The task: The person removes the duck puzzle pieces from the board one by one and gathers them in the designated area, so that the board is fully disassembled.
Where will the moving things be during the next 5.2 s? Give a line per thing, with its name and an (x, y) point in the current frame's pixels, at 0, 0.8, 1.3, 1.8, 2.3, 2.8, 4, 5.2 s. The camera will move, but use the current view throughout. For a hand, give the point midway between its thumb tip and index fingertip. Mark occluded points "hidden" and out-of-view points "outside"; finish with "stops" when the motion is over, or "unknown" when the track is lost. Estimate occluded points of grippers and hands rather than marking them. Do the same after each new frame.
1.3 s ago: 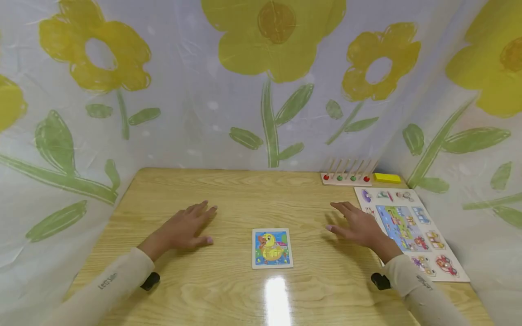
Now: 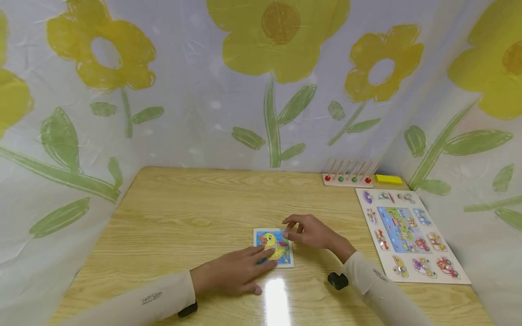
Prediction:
square duck puzzle board: (273, 248) (272, 239) stops
left hand: (264, 273) (266, 261) stops
right hand: (277, 227) (269, 224) (269, 224) (264, 222) (259, 224) stops

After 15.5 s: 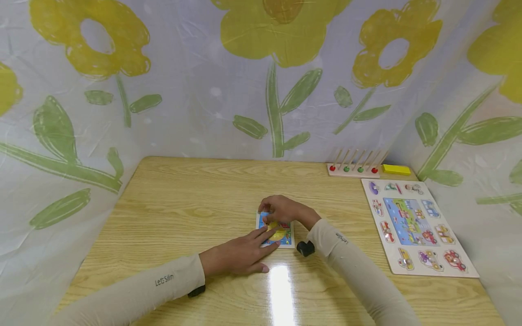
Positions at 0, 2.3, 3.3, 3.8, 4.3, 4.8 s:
blue puzzle piece with orange beak: (266, 217) (299, 208) (307, 208) (313, 206) (313, 202) (311, 200)
right hand: (255, 216) (289, 210) (298, 205) (305, 203) (306, 198) (304, 198)

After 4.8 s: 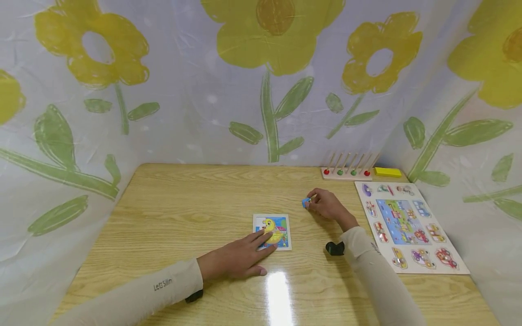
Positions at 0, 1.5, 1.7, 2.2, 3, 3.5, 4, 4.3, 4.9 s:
right hand: (300, 201) (300, 200) (296, 203) (276, 214) (261, 221) stops

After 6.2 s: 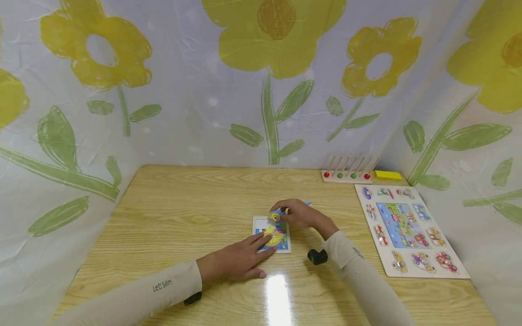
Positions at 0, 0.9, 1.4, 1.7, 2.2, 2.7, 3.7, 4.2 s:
puzzle piece with yellow duck head: (277, 216) (296, 214) (309, 214) (316, 212) (323, 211) (324, 207) stops
right hand: (268, 215) (287, 212) (301, 210) (309, 209) (316, 208) stops

